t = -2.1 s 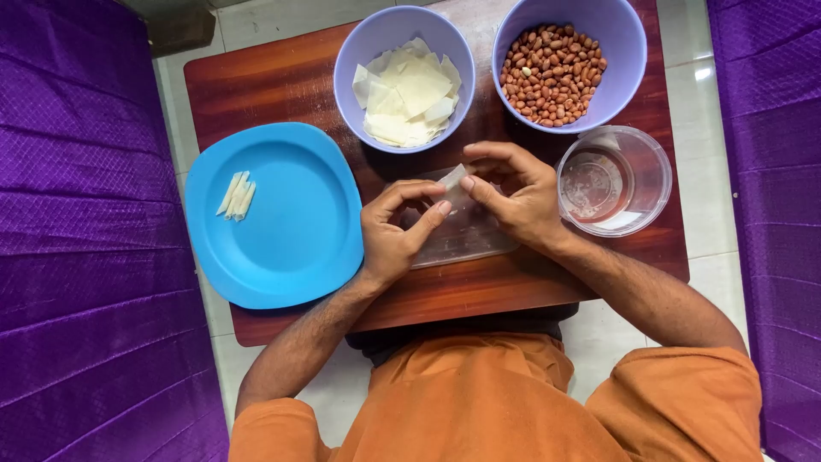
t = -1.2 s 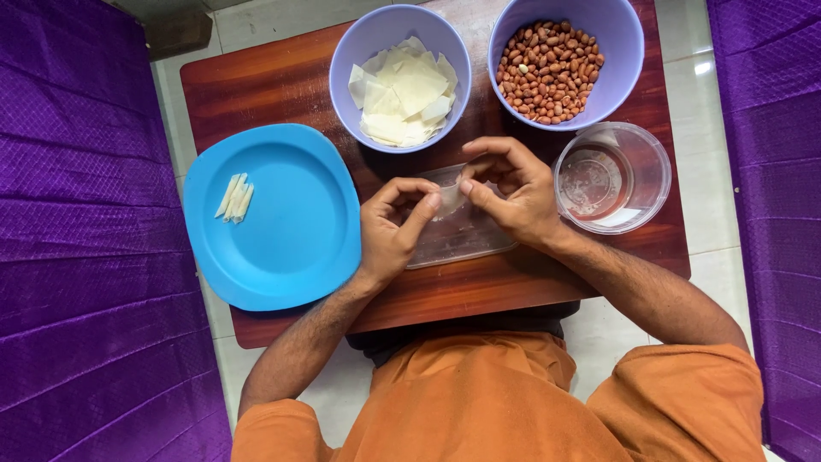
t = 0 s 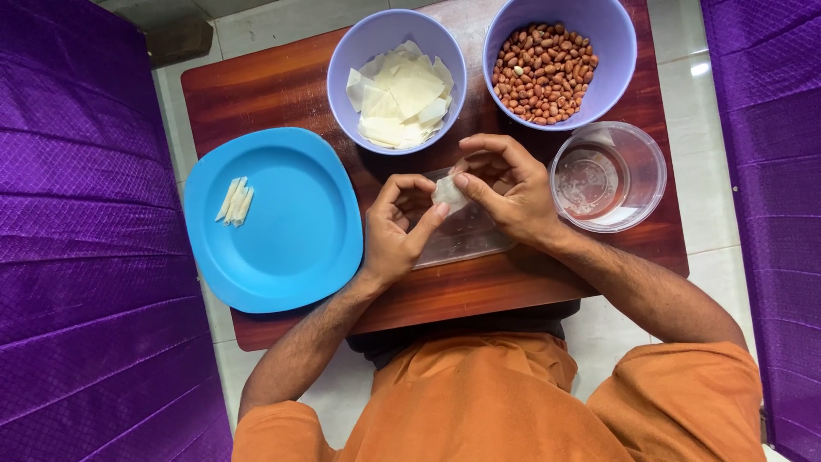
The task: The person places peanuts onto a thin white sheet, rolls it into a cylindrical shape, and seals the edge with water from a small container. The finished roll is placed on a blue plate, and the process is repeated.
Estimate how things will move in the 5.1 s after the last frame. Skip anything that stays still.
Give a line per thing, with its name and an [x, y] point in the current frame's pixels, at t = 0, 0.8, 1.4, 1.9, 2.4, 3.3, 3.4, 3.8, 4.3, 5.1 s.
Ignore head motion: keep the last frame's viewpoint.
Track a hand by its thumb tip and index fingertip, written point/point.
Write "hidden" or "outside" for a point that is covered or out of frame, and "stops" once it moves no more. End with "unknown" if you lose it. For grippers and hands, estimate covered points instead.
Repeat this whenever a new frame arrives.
thin white square wrapper sheet: [450, 193] [436, 203] [446, 196] [435, 208] [445, 191] [432, 173] [430, 176] [436, 175] [442, 183] [451, 186]
left hand: [447, 205]/[433, 186] [426, 188]/[424, 183] [454, 215]/[433, 182] [426, 188]/[427, 183] [441, 201]/[417, 172] [432, 202]/[427, 181] [431, 200]/[424, 182] [433, 198]/[418, 167] [447, 208]/[412, 153] [449, 212]/[442, 191]
right hand: [461, 179]/[463, 143] [453, 192]/[455, 150] [462, 189]/[466, 143] [448, 205]/[444, 161] [461, 177]/[461, 141] [456, 199]/[446, 188] [454, 205]/[444, 195] [445, 224]/[428, 190] [448, 226]/[432, 179] [455, 202]/[443, 150]

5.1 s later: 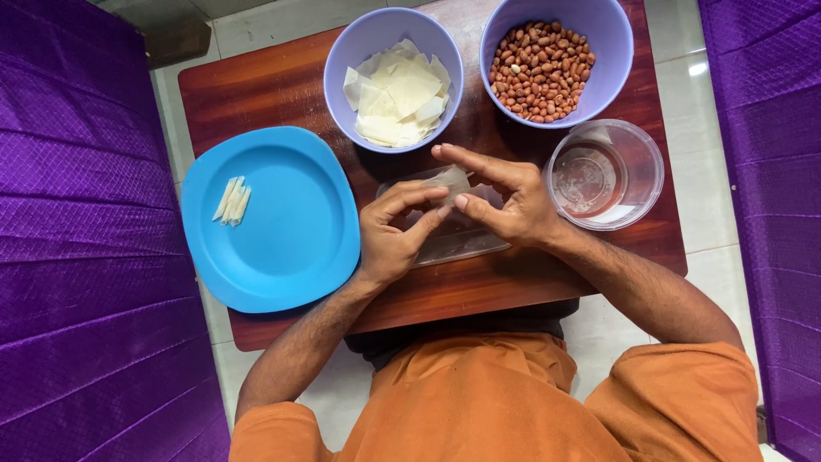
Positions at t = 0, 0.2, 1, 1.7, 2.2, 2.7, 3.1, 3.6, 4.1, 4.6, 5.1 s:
thin white square wrapper sheet: [450, 185] [444, 181] [449, 191] [445, 196] [441, 194] [443, 200] [439, 188] [441, 197] [440, 207] stops
left hand: [449, 212]/[441, 190] [441, 208]/[431, 179] [462, 217]/[450, 179] [446, 200]/[449, 194] [441, 199]/[438, 186] [431, 197]/[423, 189] [431, 196]/[417, 183] [444, 203]/[424, 177] [433, 197]/[415, 169] [437, 206]/[428, 182] [424, 204]/[419, 204]
right hand: [454, 201]/[442, 149] [456, 192]/[452, 132] [462, 189]/[460, 146] [454, 191]/[452, 183] [449, 195]/[451, 195] [456, 188]/[453, 183] [452, 191]/[454, 199] [453, 192]/[451, 190] [451, 199]/[444, 199] [448, 203]/[442, 175] [454, 215]/[425, 177]

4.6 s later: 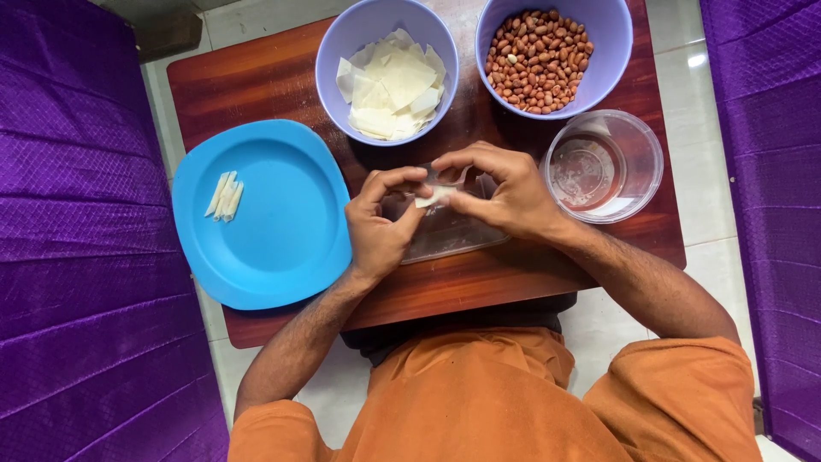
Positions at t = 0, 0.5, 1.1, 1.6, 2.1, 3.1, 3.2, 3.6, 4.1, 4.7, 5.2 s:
thin white square wrapper sheet: [434, 196] [430, 199] [434, 192] [438, 176] [443, 176] [443, 188] [442, 191] [437, 191] [437, 182] [445, 190] [436, 203]
left hand: [433, 199]/[424, 175] [420, 198]/[414, 198] [422, 201]/[418, 195] [437, 198]/[426, 183] [437, 197]/[418, 170] [438, 197]/[420, 167] [438, 197]/[420, 167] [429, 198]/[417, 168] [428, 195]/[410, 171] [419, 190]/[413, 177] [421, 188]/[417, 179]
right hand: [443, 196]/[437, 168] [450, 208]/[420, 170] [448, 225]/[424, 176] [448, 181]/[440, 149] [446, 184]/[443, 136] [439, 193]/[437, 141] [445, 184]/[441, 143] [447, 177]/[439, 145] [457, 188]/[433, 168] [447, 191]/[435, 158] [442, 212]/[428, 157]

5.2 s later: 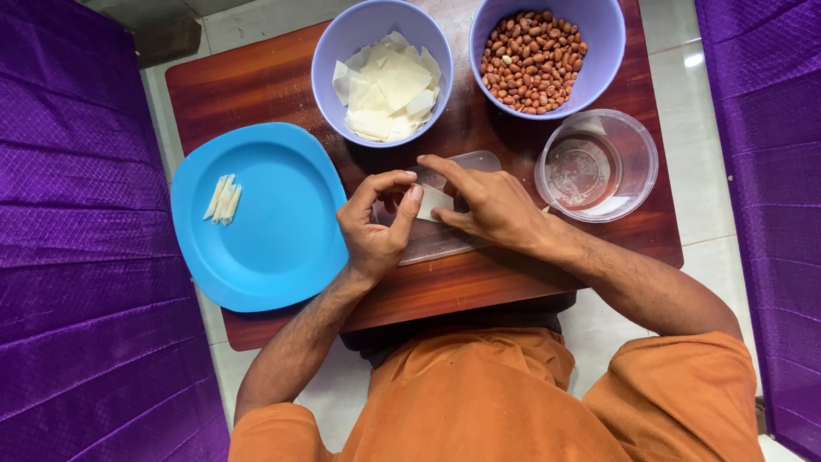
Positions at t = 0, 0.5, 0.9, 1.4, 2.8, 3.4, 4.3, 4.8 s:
thin white square wrapper sheet: [434, 203] [445, 200] [448, 211] [450, 205] [442, 200] stops
left hand: [417, 188]/[413, 179] [432, 204]/[440, 199] [439, 217]/[446, 186] [442, 217]/[447, 180] [475, 83]/[485, 63] [487, 77]/[489, 61] [495, 66]/[503, 44] [490, 67]/[493, 49]
right hand: [440, 212]/[425, 157] [449, 211]/[428, 155] [457, 193]/[433, 147] [457, 197]/[429, 148] [530, 84]/[528, 70] [561, 51]/[549, 49] [564, 42]/[548, 45] [541, 58]/[544, 59]

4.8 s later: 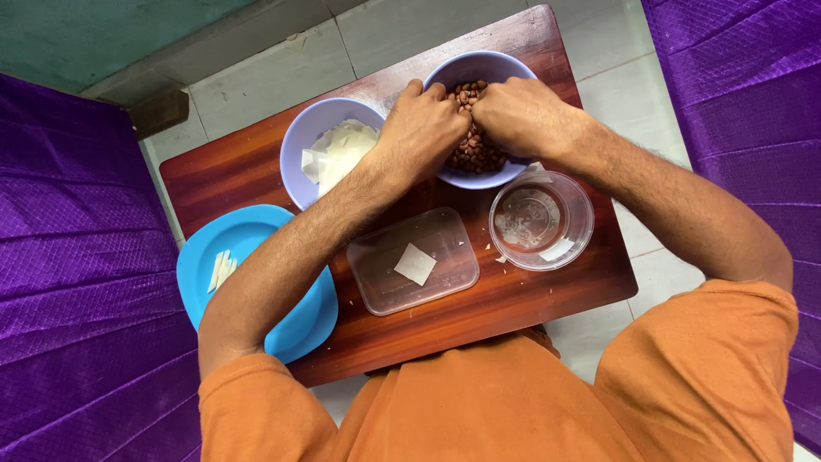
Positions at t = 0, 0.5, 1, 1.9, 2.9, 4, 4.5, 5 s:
left hand: [448, 135]/[448, 119] [450, 144]/[440, 129] [433, 121]/[434, 113] [446, 124]/[453, 93] [405, 212]/[403, 202] [415, 275]/[412, 268] [413, 273]/[411, 271] [406, 276]/[411, 270]
right hand: [491, 123]/[495, 122] [483, 119]/[486, 100] [469, 103]/[465, 103] [490, 117]/[494, 122] [443, 189]/[428, 176] [423, 275]/[420, 272] [425, 274]/[422, 272] [425, 271]/[426, 269]

